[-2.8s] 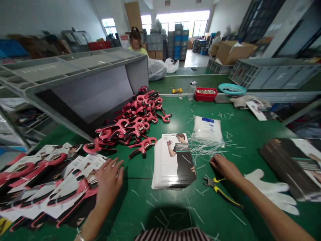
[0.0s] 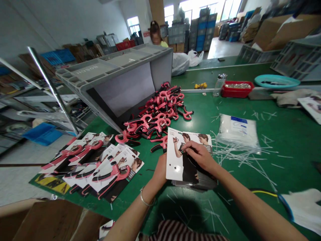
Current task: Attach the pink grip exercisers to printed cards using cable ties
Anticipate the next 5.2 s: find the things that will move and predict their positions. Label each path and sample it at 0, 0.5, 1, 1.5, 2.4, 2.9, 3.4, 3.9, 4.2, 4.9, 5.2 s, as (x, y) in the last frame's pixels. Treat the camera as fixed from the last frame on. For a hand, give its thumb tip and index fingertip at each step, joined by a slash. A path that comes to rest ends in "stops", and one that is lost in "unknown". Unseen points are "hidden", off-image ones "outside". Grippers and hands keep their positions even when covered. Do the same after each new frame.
printed backing card: (181, 155) (180, 155) (179, 153) (179, 157) (183, 151) (203, 171) (199, 163) (194, 165) (189, 164) stops
white cable tie: hidden hidden hidden hidden (234, 153) (218, 153) (203, 141) (191, 140) (174, 145) (173, 148) (173, 150)
right hand: (187, 149)/(183, 150) (187, 154)/(181, 153) (184, 154)/(183, 153) (217, 153)/(215, 155) (233, 151)/(233, 155) (222, 153)/(221, 158) (215, 131)/(214, 131) (198, 137)/(197, 137) (176, 144)/(176, 146) (176, 147)/(175, 149) (176, 149)/(175, 151)

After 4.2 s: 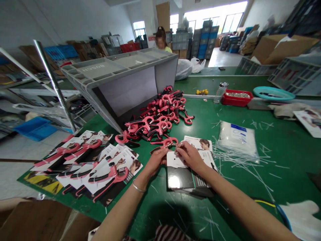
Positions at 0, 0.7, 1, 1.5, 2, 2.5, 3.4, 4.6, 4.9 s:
printed backing card: (190, 169) (188, 169) (188, 170) (188, 171) (188, 171) (194, 171) (200, 167) (212, 167) (212, 167)
pink and black grip exerciser: (166, 143) (166, 143) (166, 143) (166, 143) (166, 143) (166, 143) (165, 143) (198, 156) (198, 154)
white cable tie: (177, 149) (175, 152) (175, 154) (174, 153) (174, 157) (180, 154) hidden hidden hidden
left hand: (170, 150)/(173, 152) (174, 160)/(175, 155) (170, 171)/(173, 170) (174, 162)/(176, 158) (175, 163)/(175, 155) (176, 157)/(177, 153) (164, 148)/(164, 146) (192, 155)/(189, 156) (195, 155)/(192, 155)
right hand: (178, 148)/(178, 150) (178, 151)/(176, 153) (178, 153)/(176, 155) (177, 152)/(174, 152) (177, 159)/(175, 158) (187, 152)/(185, 152) (217, 161)/(213, 158) (201, 158)/(208, 160) (203, 158)/(207, 159)

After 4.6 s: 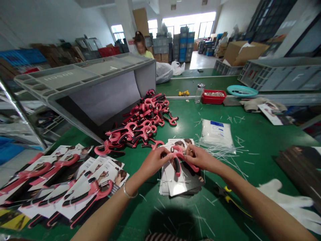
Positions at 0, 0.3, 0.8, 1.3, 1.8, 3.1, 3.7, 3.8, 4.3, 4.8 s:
printed backing card: (184, 171) (184, 171) (184, 171) (187, 162) (186, 167) (185, 168) (184, 167) (183, 168) (181, 168) (179, 170)
pink and black grip exerciser: (180, 157) (180, 154) (180, 153) (181, 148) (183, 160) (182, 161) (180, 156) stops
left hand: (174, 157)/(172, 158) (177, 156)/(175, 156) (175, 144)/(178, 144) (179, 143)/(180, 141) (183, 154)/(187, 153) (181, 152)/(181, 155) (186, 166)/(186, 169) (186, 171)/(185, 169) (171, 173)/(168, 172) (178, 167)/(181, 168)
right hand: (183, 158)/(189, 159) (185, 158)/(189, 158) (189, 164)/(187, 154) (186, 153)/(186, 149) (187, 162)/(185, 165) (184, 160)/(183, 160) (184, 154)/(183, 154) (185, 156)/(184, 156) (180, 169)/(180, 170) (182, 168)/(183, 168)

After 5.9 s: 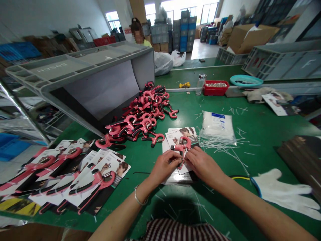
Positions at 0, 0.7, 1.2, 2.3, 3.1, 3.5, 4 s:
printed backing card: (183, 153) (182, 153) (182, 154) (168, 153) (180, 149) stops
pink and black grip exerciser: (182, 147) (182, 147) (182, 148) (168, 149) (180, 147) stops
yellow-handled cutting pliers: (236, 180) (236, 180) (236, 180) (229, 186) (201, 160) (197, 155) (196, 154)
left hand: (180, 160)/(182, 160) (179, 160)/(181, 160) (180, 160)/(180, 161) (159, 153)/(157, 150) (175, 154)/(174, 152) (175, 153)/(174, 153) (174, 154)/(173, 154)
right hand: (187, 159)/(187, 162) (189, 159)/(189, 162) (184, 159)/(185, 161) (230, 194)/(227, 168) (204, 168)/(198, 155) (199, 159)/(196, 142) (200, 159)/(193, 150)

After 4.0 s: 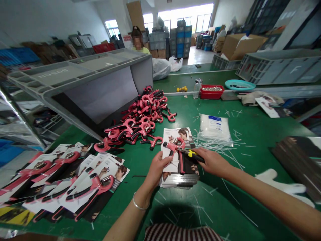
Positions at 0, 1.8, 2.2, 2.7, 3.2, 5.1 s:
printed backing card: (178, 150) (109, 178) (113, 187) stops
printed backing card: (187, 148) (187, 148) (181, 148) (178, 148) (166, 149) (159, 150)
pink and black grip exerciser: (178, 148) (103, 180) (109, 185) stops
yellow-handled cutting pliers: (194, 155) (225, 186) stops
white cable tie: hidden hidden (237, 158) (214, 140) (199, 145) (166, 145)
left hand: (173, 156)/(171, 156) (129, 169)/(128, 160) (170, 151)/(166, 144) (168, 156)/(165, 149) (158, 156)/(155, 151) (158, 150)/(157, 148)
right hand: (198, 161)/(191, 151) (234, 159)/(235, 159) (237, 157)/(239, 162) (224, 144)/(218, 140) (204, 139)/(201, 137) (170, 145)/(166, 144)

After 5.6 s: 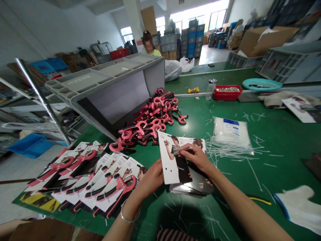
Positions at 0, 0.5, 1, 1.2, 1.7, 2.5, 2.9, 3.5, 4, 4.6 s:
printed backing card: (176, 158) (175, 163) (174, 158) (172, 157) (171, 158) (171, 159) (178, 167) (176, 164) (180, 160) (177, 166)
white cable tie: (176, 151) (175, 154) (174, 154) (171, 154) (171, 155) (171, 156) (176, 156) (175, 156) (177, 155) hidden
left hand: (171, 170)/(177, 165) (171, 165)/(176, 165) (169, 165)/(172, 168) (169, 165)/(173, 160) (165, 164)/(170, 162) (165, 165)/(168, 169) (173, 159)/(176, 161) (171, 160)/(175, 160) (176, 157)/(177, 158) (176, 159)/(175, 149)
right hand: (182, 152)/(179, 151) (181, 155)/(178, 154) (181, 154)/(175, 155) (179, 157)/(173, 155) (178, 157)/(171, 156) (178, 158)/(171, 157) (182, 157)/(177, 156) (182, 156)/(177, 156) (184, 156)/(180, 155) (179, 161)/(177, 162)

